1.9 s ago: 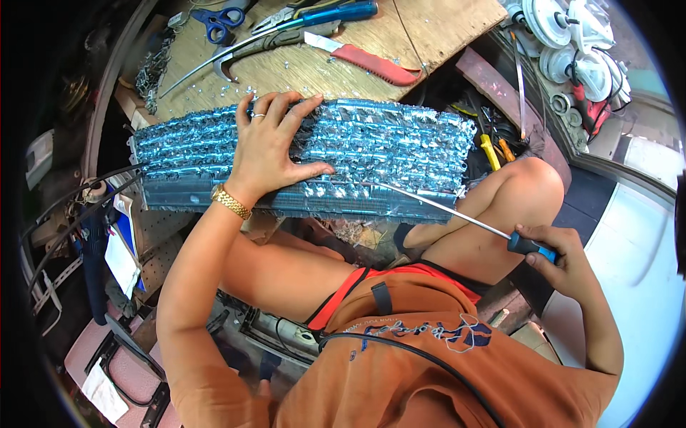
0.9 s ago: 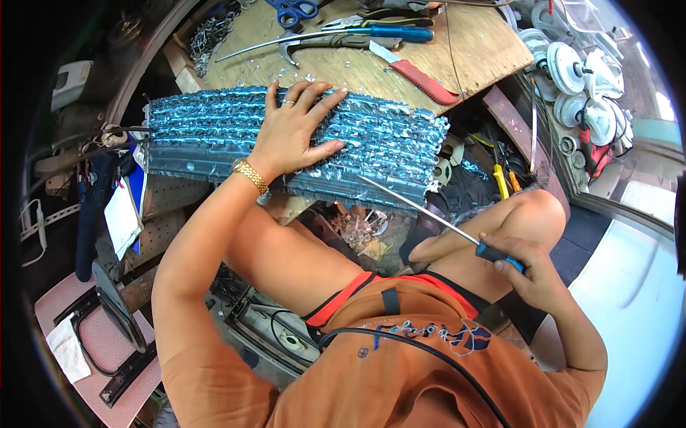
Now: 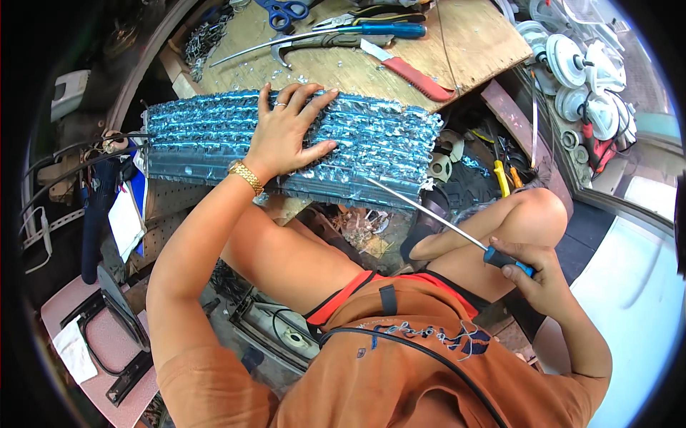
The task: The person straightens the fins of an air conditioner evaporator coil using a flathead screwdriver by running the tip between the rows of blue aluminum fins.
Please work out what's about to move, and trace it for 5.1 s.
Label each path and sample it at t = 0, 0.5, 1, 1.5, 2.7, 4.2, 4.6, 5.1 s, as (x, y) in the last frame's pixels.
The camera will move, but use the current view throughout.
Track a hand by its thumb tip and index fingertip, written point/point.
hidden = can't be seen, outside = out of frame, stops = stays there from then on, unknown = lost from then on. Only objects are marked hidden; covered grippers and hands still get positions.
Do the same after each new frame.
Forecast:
flathead screwdriver with black and blue handle: (452, 227) (439, 230) (440, 229) (457, 227) (461, 222) (463, 234) (460, 241) (472, 245)
right hand: (505, 271)/(491, 244) (489, 272)/(477, 244) (489, 272)/(477, 246) (505, 274)/(494, 246) (514, 273)/(501, 244) (507, 280)/(500, 253) (498, 288)/(491, 264) (512, 290)/(505, 267)

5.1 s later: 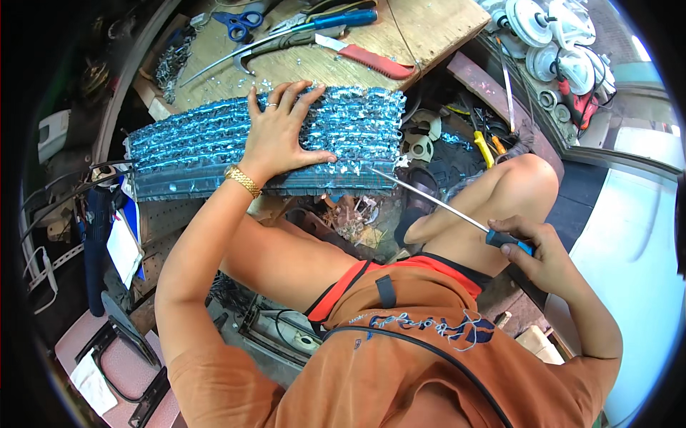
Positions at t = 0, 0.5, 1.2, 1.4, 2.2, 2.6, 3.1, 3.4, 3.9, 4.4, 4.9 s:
blue-finned evaporator coil: (266, 143) (259, 140) (263, 142) (266, 143) (270, 141) (264, 139) (264, 142) (262, 144) (250, 145) (252, 146) (255, 137)
flathead screwdriver with black and blue handle: (453, 211) (451, 213) (461, 209) (458, 211) (468, 216) (467, 221) (470, 215) (471, 217) (469, 212) (447, 83) (443, 76)
left hand: (332, 161)/(321, 89) (327, 156)/(316, 85) (327, 159)/(316, 86) (330, 160)/(320, 88) (326, 160)/(317, 89) (324, 156)/(315, 85) (327, 160)/(316, 87) (327, 163)/(315, 89) (322, 148)/(310, 83) (218, 126)/(183, 108) (149, 172)/(156, 162)
right hand: (505, 250)/(493, 227) (496, 256)/(485, 229) (511, 253)/(498, 224) (511, 253)/(498, 226) (512, 256)/(502, 232) (509, 267)/(500, 238) (513, 259)/(504, 232) (515, 263)/(505, 236) (502, 264)/(505, 225) (428, 136)/(430, 123) (421, 114)/(422, 105)

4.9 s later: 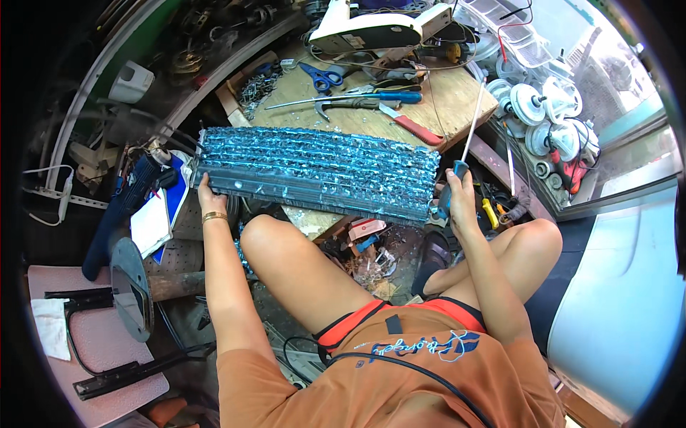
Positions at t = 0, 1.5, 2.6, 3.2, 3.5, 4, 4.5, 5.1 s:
blue-finned evaporator coil: (318, 171) (387, 160) (393, 164) (384, 164) stops
flathead screwdriver with black and blue handle: (466, 147) (442, 180) (421, 163) (422, 176) (430, 172) (421, 169) (428, 174) (426, 187)
left hand: (204, 172)/(213, 168) (353, 183)/(354, 128) (416, 297)/(443, 299) (335, 171)/(325, 125) (337, 182)/(337, 120) (342, 190)/(342, 127) (342, 191)/(342, 129) (344, 192)/(347, 133)
right hand: (449, 173)/(450, 169) (481, 207)/(468, 181) (459, 169)/(452, 159) (461, 196)/(442, 169) (474, 188)/(450, 165) (477, 183)/(447, 160) (477, 195)/(451, 172) (480, 211)/(447, 184)

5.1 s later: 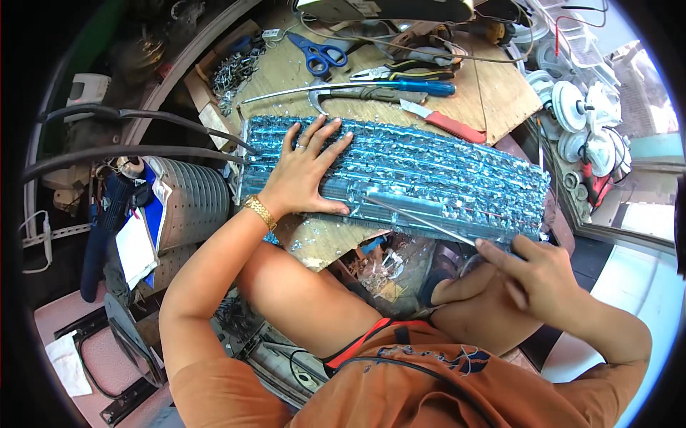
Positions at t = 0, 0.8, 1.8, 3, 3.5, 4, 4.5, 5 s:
flathead screwdriver with black and blue handle: (456, 236) (441, 220) (460, 222) (471, 237) (502, 238) (477, 232) (459, 241) (465, 236)
right hand: (513, 275)/(484, 243) (501, 262)/(474, 232) (511, 258)/(494, 232) (519, 281)/(500, 253) (529, 280)/(523, 252) (518, 273)/(509, 245) (513, 278)/(501, 252) (509, 279)/(500, 250)

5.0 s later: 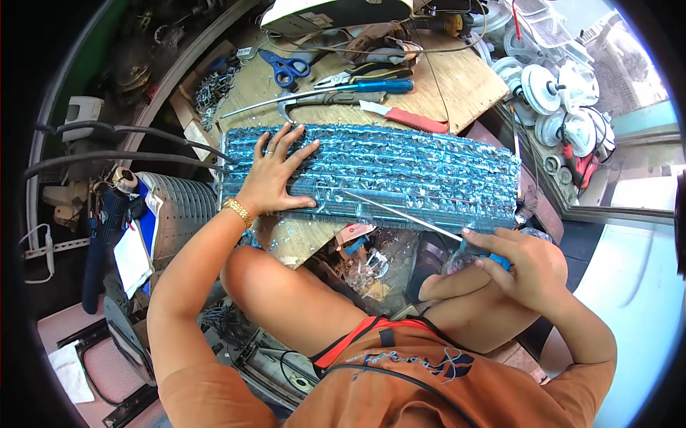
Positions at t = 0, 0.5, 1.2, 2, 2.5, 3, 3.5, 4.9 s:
flathead screwdriver with black and blue handle: (429, 226) (424, 232) (444, 217) (444, 234) (445, 231) (441, 227) (462, 223) (477, 231)
right hand: (480, 265)/(466, 236) (469, 277)/(448, 246) (496, 245)/(476, 225) (499, 264)/(484, 243) (496, 264)/(481, 241) (496, 259)/(480, 235) (513, 249)/(496, 228) (525, 259)/(514, 236)

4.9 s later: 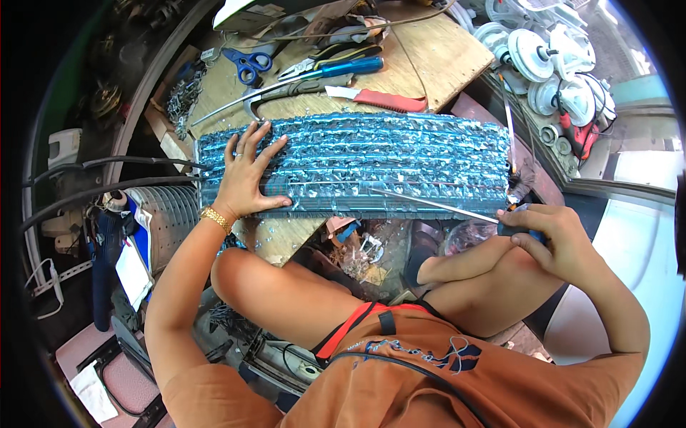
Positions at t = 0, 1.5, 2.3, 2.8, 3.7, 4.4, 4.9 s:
blue-finned evaporator coil: (355, 166) (359, 160) (349, 153) (344, 155) (329, 143) (318, 146) (329, 143)
flathead screwdriver with black and blue handle: (461, 212) (481, 224) (450, 232) (434, 116) (326, 74) stops
red-handled knife: (377, 98) (377, 98) (377, 98) (377, 98) (377, 98) (260, 121) (214, 198)
left hand: (291, 204)/(284, 139) (294, 198)/(285, 132) (295, 190)/(286, 129) (241, 202)/(234, 191) (216, 163)/(207, 155) (208, 163)/(207, 153) (210, 162)/(210, 152)
right hand: (517, 241)/(502, 216) (522, 262)/(513, 236) (490, 263)/(477, 241) (477, 149)/(469, 119) (380, 93)/(386, 77) (281, 111)/(283, 86) (229, 171)/(210, 171)

